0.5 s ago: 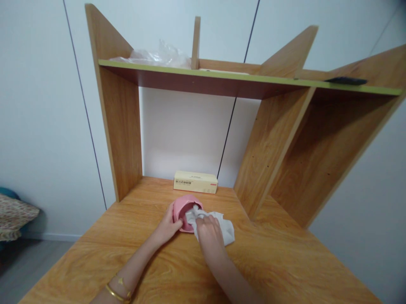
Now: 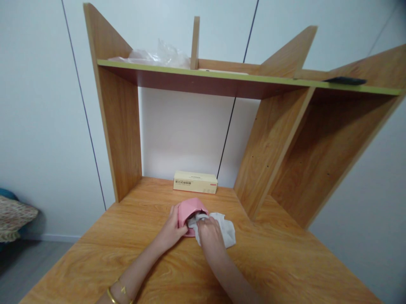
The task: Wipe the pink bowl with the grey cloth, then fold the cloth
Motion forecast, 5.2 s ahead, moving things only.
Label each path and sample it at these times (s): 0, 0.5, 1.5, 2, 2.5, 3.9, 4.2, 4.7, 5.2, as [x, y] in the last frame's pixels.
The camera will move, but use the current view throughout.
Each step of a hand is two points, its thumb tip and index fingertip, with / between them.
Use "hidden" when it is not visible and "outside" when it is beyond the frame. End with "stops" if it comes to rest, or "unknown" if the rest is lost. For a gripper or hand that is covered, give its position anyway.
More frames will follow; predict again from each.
pink hexagonal bowl: [192, 215] [195, 216] [197, 220] [196, 219] [199, 213] [197, 223] [197, 220] [196, 213] [197, 217]
grey cloth: [217, 226] [220, 227] [217, 224] [215, 217] [212, 224] [214, 223] [213, 225] [210, 229] [211, 227]
left hand: [184, 226]/[187, 205] [188, 228]/[189, 207] [188, 231]/[191, 209] [191, 230]/[190, 205] [202, 232]/[187, 203] [191, 234]/[191, 203] [192, 223]/[185, 198] [196, 227]/[190, 206] [196, 231]/[190, 205]
right hand: [201, 227]/[195, 230] [197, 215]/[200, 209] [211, 219]/[212, 216] [210, 221]/[212, 214] [212, 217]/[217, 213] [210, 219]/[214, 207] [212, 220]/[214, 203] [209, 218]/[218, 199] [210, 215]/[218, 197]

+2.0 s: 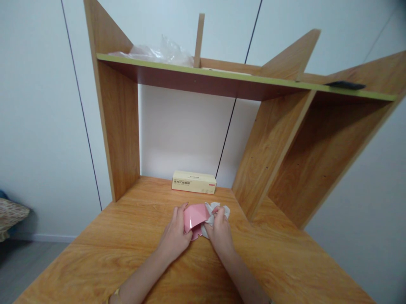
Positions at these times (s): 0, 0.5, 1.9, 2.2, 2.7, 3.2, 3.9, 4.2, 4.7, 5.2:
pink hexagonal bowl: [195, 220] [198, 213] [196, 223] [196, 220] [196, 213] [196, 217] [197, 221] [201, 212] [198, 215] [196, 225]
grey cloth: [214, 217] [211, 225] [213, 223] [212, 225] [209, 229] [210, 228] [210, 227] [209, 228] [208, 232] [208, 232]
left hand: [190, 231]/[189, 205] [201, 233]/[186, 203] [190, 235]/[190, 203] [191, 224]/[184, 198] [195, 227]/[189, 206] [195, 231]/[190, 205] [194, 229]/[191, 203] [199, 230]/[187, 201] [197, 232]/[189, 203] [195, 237]/[193, 206]
right hand: [209, 221]/[211, 214] [211, 217]/[215, 213] [209, 219]/[213, 207] [211, 220]/[213, 203] [208, 218]/[218, 199] [209, 216]/[217, 197] [210, 221]/[216, 199] [214, 217]/[223, 199] [208, 217]/[223, 201] [209, 221]/[217, 198]

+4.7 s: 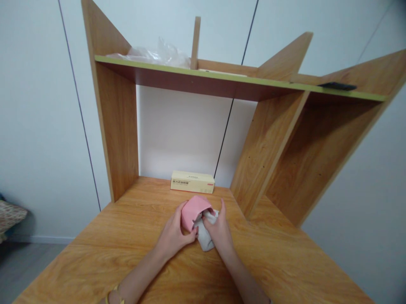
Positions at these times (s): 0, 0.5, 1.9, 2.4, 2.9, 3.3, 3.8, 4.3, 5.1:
pink hexagonal bowl: [196, 214] [194, 223] [200, 216] [193, 219] [197, 212] [195, 214] [192, 223] [196, 213] [194, 221]
left hand: [195, 231]/[188, 203] [193, 236]/[191, 205] [198, 234]/[192, 212] [188, 228]/[188, 205] [197, 227]/[188, 207] [193, 225]/[188, 206] [189, 226]/[188, 207] [195, 224]/[186, 202] [192, 232]/[191, 202]

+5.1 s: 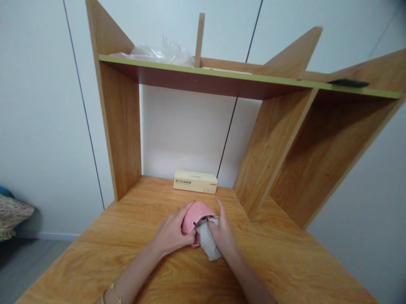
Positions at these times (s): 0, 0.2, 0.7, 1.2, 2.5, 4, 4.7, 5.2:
pink hexagonal bowl: [197, 221] [197, 216] [200, 215] [188, 217] [194, 201] [228, 214] stops
grey cloth: [209, 238] [208, 236] [210, 236] [207, 228] [199, 251] [197, 254] [195, 244] [194, 248]
left hand: [195, 232]/[194, 202] [196, 221]/[185, 195] [197, 228]/[192, 203] [185, 215]/[185, 213] unknown
right hand: [212, 222]/[216, 199] [211, 220]/[218, 200] [211, 216]/[221, 200] [211, 214]/[215, 203] [208, 199]/[203, 192] [228, 265]/[220, 256] [221, 269]/[217, 266] [221, 260]/[210, 251]

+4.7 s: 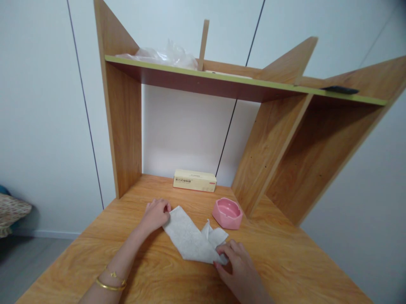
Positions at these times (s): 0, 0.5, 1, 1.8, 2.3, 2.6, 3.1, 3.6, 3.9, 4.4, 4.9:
grey cloth: [195, 240] [195, 243] [195, 242] [184, 259] [183, 260] [183, 250] [189, 243] [194, 244] [189, 238] [172, 234] [165, 240]
left hand: [166, 216]/[171, 214] [179, 233]/[196, 222] [170, 226]/[175, 224] [144, 280]/[152, 273] [155, 266]/[168, 256] [153, 240]/[156, 241] [155, 224]/[159, 224] [186, 251]/[190, 242] [186, 251]/[190, 242] [139, 205]/[142, 205] [159, 218]/[154, 225]
right hand: [220, 263]/[217, 260] [221, 254]/[210, 246] [230, 255]/[221, 251] [217, 289]/[209, 267] unknown

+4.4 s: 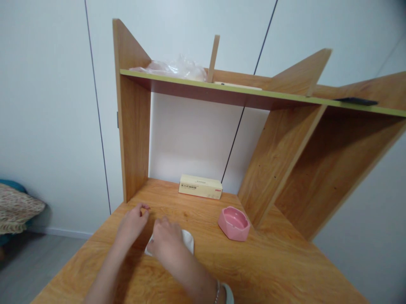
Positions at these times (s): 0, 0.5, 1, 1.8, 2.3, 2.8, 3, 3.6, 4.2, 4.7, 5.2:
grey cloth: [178, 243] [170, 249] [170, 248] [167, 247] [220, 252] [246, 254] [254, 258] stops
left hand: [146, 211]/[148, 211] [165, 227]/[160, 233] [169, 229]/[158, 242] [154, 216]/[148, 225] [156, 217]/[150, 226] [160, 220]/[156, 228] [181, 233]/[182, 235] [193, 234]/[194, 224] [198, 237]/[198, 231] stops
right hand: [151, 246]/[155, 228] [201, 229]/[195, 233] [197, 247]/[190, 248] [186, 246]/[193, 252] [238, 253]/[241, 257] [264, 248]/[266, 252] [237, 234]/[234, 224] [188, 254]/[190, 233] [187, 258]/[190, 235] stops

